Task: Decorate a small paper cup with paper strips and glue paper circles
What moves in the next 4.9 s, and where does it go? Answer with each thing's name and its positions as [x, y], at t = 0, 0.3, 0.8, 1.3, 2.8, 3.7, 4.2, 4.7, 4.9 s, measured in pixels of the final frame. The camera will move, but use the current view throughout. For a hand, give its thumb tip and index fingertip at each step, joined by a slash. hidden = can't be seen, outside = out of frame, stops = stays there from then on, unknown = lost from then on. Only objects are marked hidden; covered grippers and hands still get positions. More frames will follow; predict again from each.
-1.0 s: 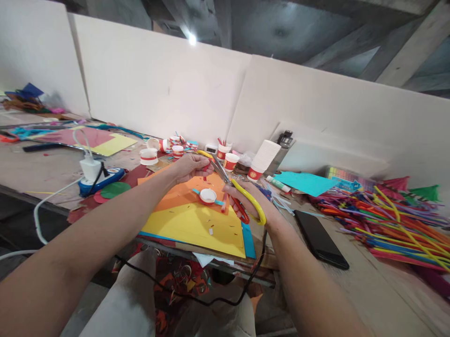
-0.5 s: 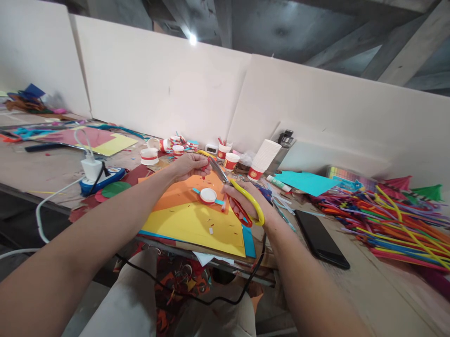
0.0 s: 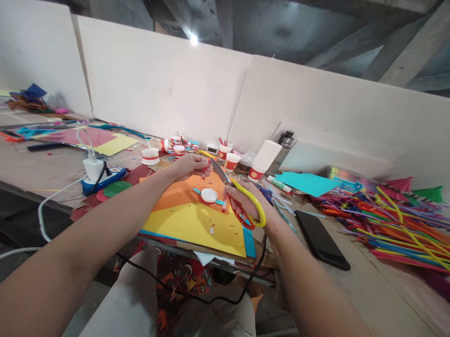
scissors with yellow and red handles: [236, 189] [245, 179] [236, 195] [235, 204] stops
small red paper strip: [208, 167] [207, 168] [209, 171] [212, 176] [216, 179] [219, 179] [225, 174] stops
left hand: [211, 163]/[209, 168] [212, 159]/[209, 164] [213, 158]/[212, 160] [217, 162]/[215, 165] [226, 169]/[221, 176] [228, 177]/[224, 181] stops
right hand: [225, 187]/[231, 201] [232, 179]/[233, 182] [239, 198]/[239, 193] [229, 183]/[221, 170] [216, 183]/[216, 185] [218, 183]/[217, 184] [225, 177]/[225, 182] stops

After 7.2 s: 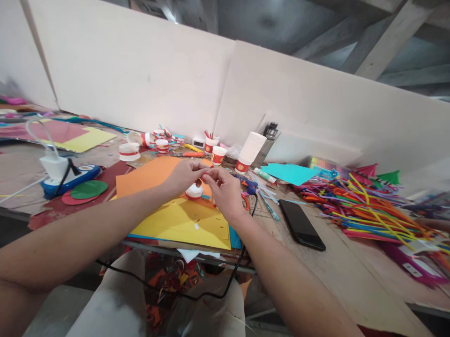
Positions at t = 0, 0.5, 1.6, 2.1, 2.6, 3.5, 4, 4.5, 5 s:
small red paper strip: [208, 170] [211, 169] [212, 170] [212, 170] [212, 170] [213, 171] [210, 166] [208, 167] [199, 156]
left hand: [213, 172]/[211, 176] [213, 170]/[211, 176] [213, 174]/[213, 178] [213, 174]/[213, 178] [213, 174]/[214, 178] [216, 176]/[214, 175] [213, 168]/[211, 168] [210, 165]/[209, 167] [203, 161]/[203, 160]
right hand: [205, 176]/[205, 179] [212, 170]/[212, 174] [213, 171]/[214, 177] [213, 171]/[215, 177] [213, 171]/[215, 174] [216, 169]/[217, 174] [213, 172]/[215, 176] [212, 170]/[214, 175] [228, 199]/[224, 193]

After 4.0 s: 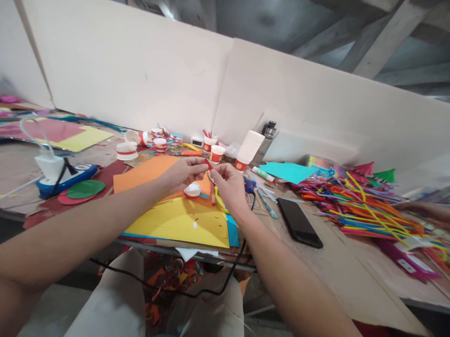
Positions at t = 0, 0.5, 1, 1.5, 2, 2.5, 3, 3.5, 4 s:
scissors with yellow and red handles: [217, 195] [217, 195] [221, 190] [232, 171] [225, 179] [225, 182] [225, 182] [224, 182] [220, 182]
small red paper strip: [208, 165] [206, 165] [198, 155] [197, 154] [192, 153] [192, 153] [192, 154] [193, 157] [190, 157]
left hand: [211, 167]/[209, 166] [208, 164]/[207, 165] [201, 159]/[202, 158] [198, 158]/[198, 158] [194, 157]/[193, 156] [193, 158]/[191, 157] [192, 157]/[190, 156] [196, 163]/[192, 161] [195, 163]/[191, 161]
right hand: [211, 170]/[213, 175] [211, 169]/[212, 174] [226, 198]/[223, 191] [225, 178]/[224, 164] [217, 174]/[220, 189] [217, 180]/[222, 199] [217, 180]/[214, 194] [216, 182]/[218, 197] [208, 182]/[217, 197]

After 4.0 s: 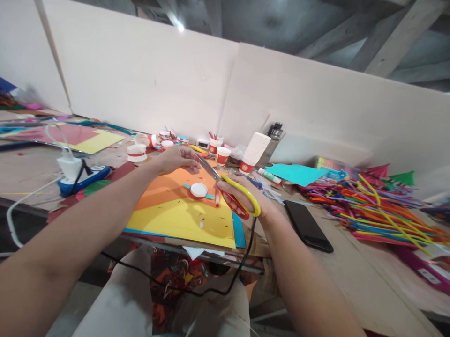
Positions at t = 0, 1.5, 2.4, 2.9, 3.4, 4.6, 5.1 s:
scissors with yellow and red handles: [226, 183] [226, 173] [243, 168] [241, 170] hidden [225, 184] [225, 185]
small red paper strip: [197, 159] [216, 178] [221, 166] [208, 155] [200, 151] stops
left hand: [202, 165]/[197, 163] [216, 187]/[219, 174] [226, 170]/[221, 171] [213, 158]/[212, 160] [198, 150]/[198, 151] [194, 150]/[195, 149] [194, 151]/[195, 149]
right hand: [215, 183]/[224, 198] [214, 179]/[221, 164] [225, 168]/[235, 163] [223, 172]/[230, 162] unknown

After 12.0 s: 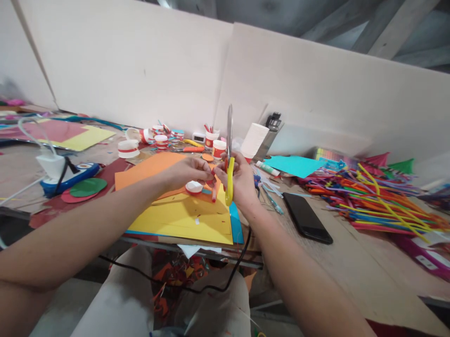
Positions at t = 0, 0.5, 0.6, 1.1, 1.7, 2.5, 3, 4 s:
scissors with yellow and red handles: [229, 165] [233, 162] [232, 162] [223, 178] [223, 179] [227, 180] [223, 186] [221, 193]
small red paper strip: [213, 172] [215, 169] [210, 168] [197, 155] [196, 155] [197, 161] [205, 169] [212, 174]
left hand: [215, 179]/[211, 179] [218, 171]/[213, 175] [213, 170]/[209, 173] [198, 156]/[198, 159] [195, 156]/[195, 159] [199, 158]/[198, 161] [209, 167]/[204, 170] [199, 172]/[193, 173]
right hand: [210, 168]/[221, 157] [218, 158]/[224, 155] [218, 159]/[222, 156] [208, 178]/[217, 187] [209, 178]/[219, 192] [219, 177]/[224, 180] [223, 186]/[224, 185] [215, 178]/[215, 184]

